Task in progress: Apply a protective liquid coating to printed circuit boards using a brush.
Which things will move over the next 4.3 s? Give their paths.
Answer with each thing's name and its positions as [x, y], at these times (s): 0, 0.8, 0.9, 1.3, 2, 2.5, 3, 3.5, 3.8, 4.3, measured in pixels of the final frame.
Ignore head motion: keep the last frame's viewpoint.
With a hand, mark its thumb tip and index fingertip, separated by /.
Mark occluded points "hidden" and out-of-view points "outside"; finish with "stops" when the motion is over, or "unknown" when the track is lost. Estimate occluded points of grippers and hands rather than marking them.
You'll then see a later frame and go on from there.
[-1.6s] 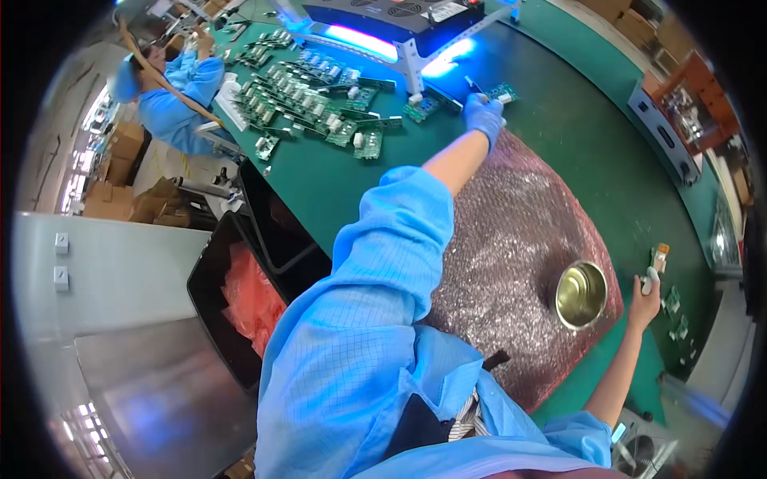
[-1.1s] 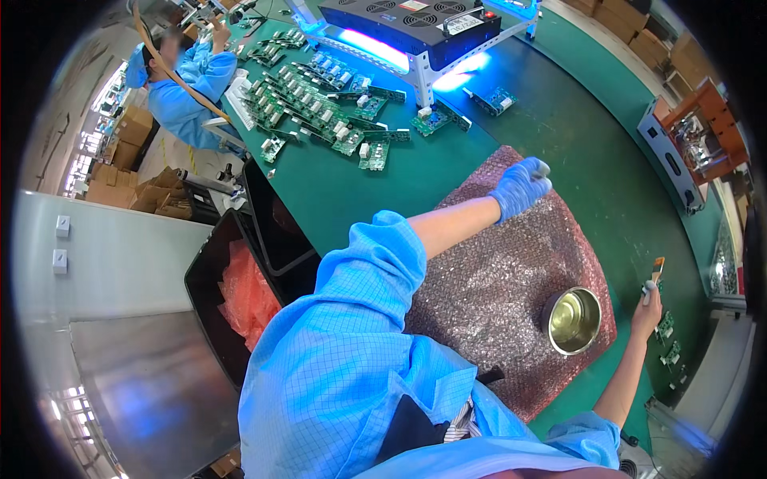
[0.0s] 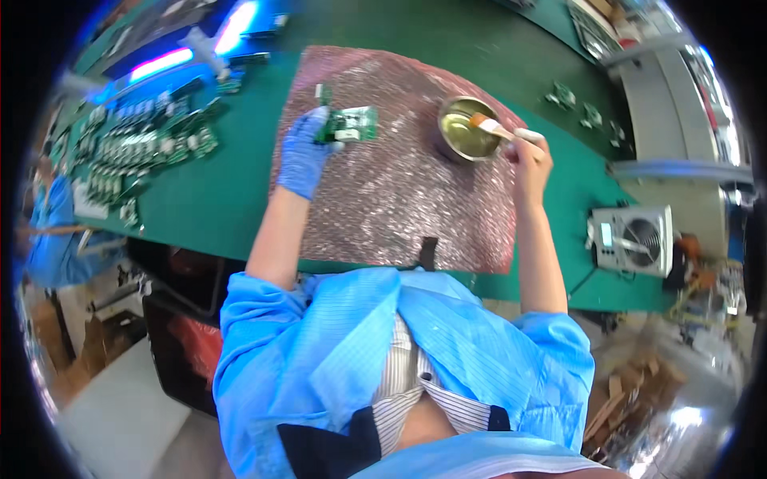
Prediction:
wooden-handled flat brush: [501, 131] [523, 154] [532, 156] [481, 146] [471, 160] [466, 164] [472, 148] [460, 160] [459, 149] [506, 108]
green circuit board: [349, 122] [381, 132] [388, 132] [424, 156] [414, 145] [417, 141] [418, 143] [413, 116] [413, 113] [364, 65]
left hand: [325, 114]/[329, 112] [355, 117]/[364, 113] [361, 114]/[369, 111] [409, 120]/[414, 121] [404, 120]/[406, 116] [408, 120]/[408, 112] [405, 119]/[406, 110] [393, 109]/[389, 97] [394, 106]/[387, 93] [343, 54]/[335, 54]
right hand: [517, 137]/[515, 132] [548, 155]/[544, 153] [557, 158]/[552, 155] [509, 158]/[502, 143] [485, 166]/[480, 158] [480, 169]/[474, 159] [493, 159]/[487, 150] [480, 161]/[477, 158] [473, 154]/[471, 151] [513, 124]/[511, 117]

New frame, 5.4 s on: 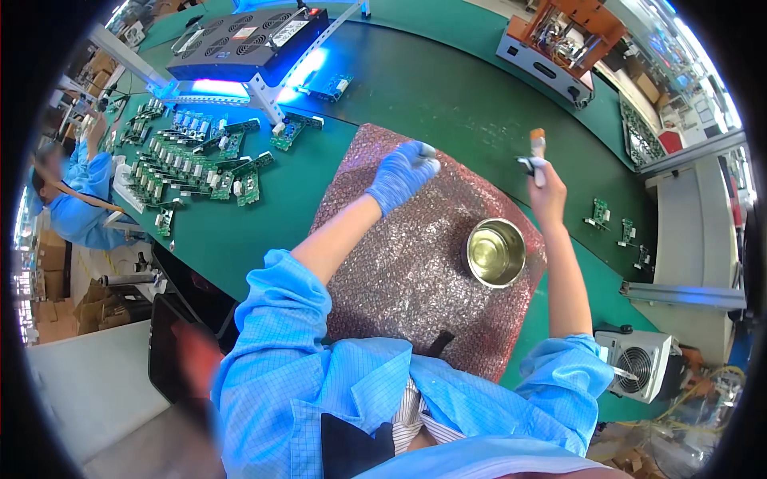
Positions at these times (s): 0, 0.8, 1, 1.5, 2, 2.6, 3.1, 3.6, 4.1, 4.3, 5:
wooden-handled flat brush: [538, 156] [502, 231] [518, 254] [511, 268] [547, 279] [479, 277] [480, 286] [475, 296] [487, 278] [472, 288] [495, 265]
green circuit board: [530, 166] [384, 206] [380, 212] [405, 233] [416, 235] [436, 276] [433, 260] [435, 256] [442, 241] stops
left hand: [433, 165]/[429, 154] [403, 219]/[378, 188] [369, 205]/[363, 190] [381, 216]/[385, 207] [395, 208]/[404, 206] [438, 242]/[446, 235] [432, 236]/[438, 225] [432, 233]/[436, 223] [430, 225]/[434, 211] [429, 224]/[429, 205] [429, 224]/[430, 206]
right hand: [534, 175]/[535, 162] [507, 244]/[510, 232] [532, 266]/[528, 262] [526, 267]/[524, 266] [567, 284]/[565, 281] [495, 289]/[492, 275] [499, 292]/[495, 281] [486, 300]/[483, 291] [502, 289]/[498, 282] [492, 289]/[489, 283] [511, 277]/[508, 269]

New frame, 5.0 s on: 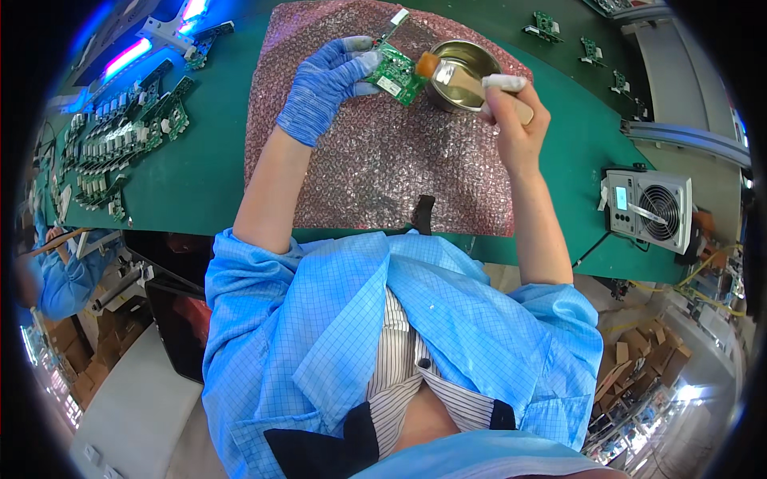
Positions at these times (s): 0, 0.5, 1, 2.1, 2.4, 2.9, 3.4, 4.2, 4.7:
wooden-handled flat brush: [467, 83] [462, 99] [420, 96] [529, 9] [502, 0] outside [429, 0] [418, 25] [424, 46]
green circuit board: [397, 73] [396, 80] [391, 70] outside outside outside outside hidden hidden
green circuit board: [544, 26] [544, 26] [544, 26] [523, 13] [529, 14] [380, 4] [357, 51] [385, 87] [391, 98]
left hand: [372, 59]/[370, 45] [373, 63]/[375, 49] [369, 56]/[366, 44] outside/[253, 3] [326, 1]/outside [404, 29]/[377, 0] [323, 37]/[327, 42] [367, 55]/[358, 48] [381, 47]/[386, 49]
right hand: [492, 91]/[485, 85] [488, 99]/[481, 92] [440, 124]/[443, 120] [523, 33]/[530, 18] [505, 23]/[502, 10] outside [424, 32]/[435, 10] [399, 57]/[416, 26] [400, 67]/[413, 33]

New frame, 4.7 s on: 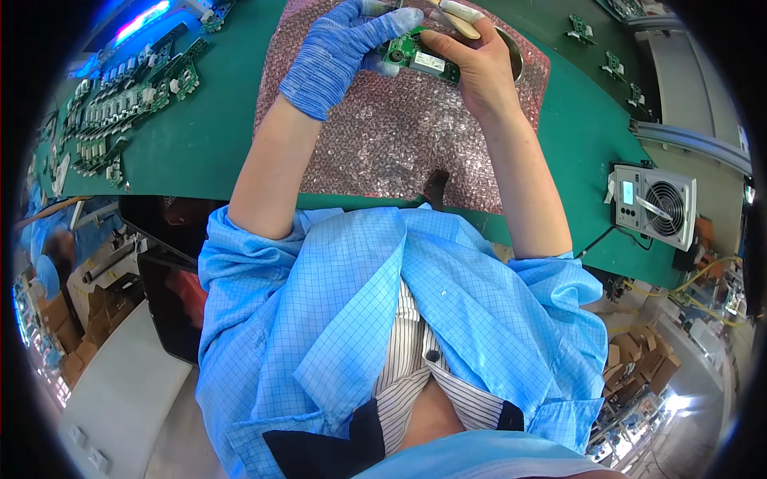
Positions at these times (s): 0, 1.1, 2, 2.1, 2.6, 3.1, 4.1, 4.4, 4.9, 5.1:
wooden-handled flat brush: [453, 17] [463, 23] [646, 308] [635, 298] [618, 282] [616, 223] outside outside outside [516, 40]
green circuit board: [422, 55] [403, 46] [639, 281] [624, 271] [607, 255] stops
green circuit board: [580, 29] [580, 29] [580, 29] [580, 29] [580, 29] [580, 29] [558, 6] outside [365, 28] [354, 43]
left hand: [417, 7]/[419, 12] [374, 17]/[389, 26] [381, 37]/[401, 40] [378, 37]/[400, 40] [361, 37]/[391, 35] [308, 23]/[335, 12] [294, 20]/[295, 19] outside [337, 29]/[326, 8] [318, 39]/[324, 31]
right hand: [429, 32]/[443, 5] [449, 26]/[455, 9] [638, 295]/[644, 302] [628, 288]/[633, 294] [611, 275]/[616, 281] [602, 230]/[607, 229] [540, 19]/[531, 1] outside [455, 12]/outside [514, 59]/[517, 48]

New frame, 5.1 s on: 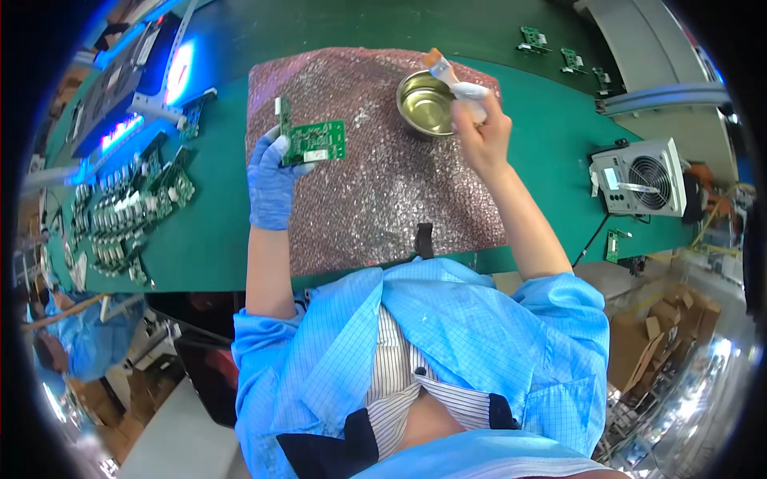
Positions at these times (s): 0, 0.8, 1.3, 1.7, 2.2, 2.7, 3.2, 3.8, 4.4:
wooden-handled flat brush: [453, 83] [465, 116] [515, 112] [452, 115] [431, 133] [427, 139] [438, 131] [442, 133] [460, 96]
green circuit board: [313, 140] [335, 143] [367, 136] [385, 146] [390, 157] [396, 155] [391, 150] [377, 121] [343, 86]
left hand: [283, 140]/[286, 128] [303, 138]/[307, 128] [335, 120]/[344, 110] [359, 113]/[371, 110] [372, 123]/[377, 115] [374, 122]/[375, 114] [369, 121]/[370, 108] [356, 113]/[347, 101] [318, 80]/[311, 77]
right hand: [457, 103]/[457, 90] [484, 105]/[481, 111] [539, 104]/[534, 108] [486, 117]/[474, 106] [451, 134]/[444, 128] [441, 143]/[435, 135] [461, 136]/[453, 128] [464, 130]/[458, 128] [478, 103]/[471, 91]

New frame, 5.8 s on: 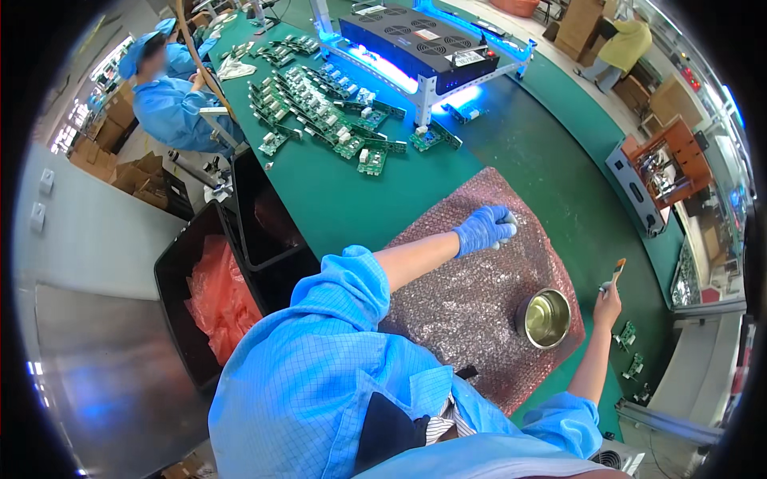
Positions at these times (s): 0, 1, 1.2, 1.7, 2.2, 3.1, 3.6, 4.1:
wooden-handled flat brush: [615, 277] [559, 340] [554, 345] [559, 343] [576, 351] [528, 345] [517, 342] [524, 341]
green circuit board: [605, 289] [498, 271] [506, 277] [508, 286] [517, 303] stops
left hand: [517, 232]/[515, 228] [481, 250]/[484, 237] [486, 256]/[491, 246] [491, 253]/[495, 257] [514, 265]/[520, 267] [515, 279]/[520, 274] stops
right hand: [603, 292]/[607, 286] [570, 349]/[567, 344] [568, 352]/[564, 349] [573, 350]/[569, 347] [590, 365]/[587, 361] [537, 353]/[535, 348] [525, 349]/[526, 344] [539, 350]/[538, 344]

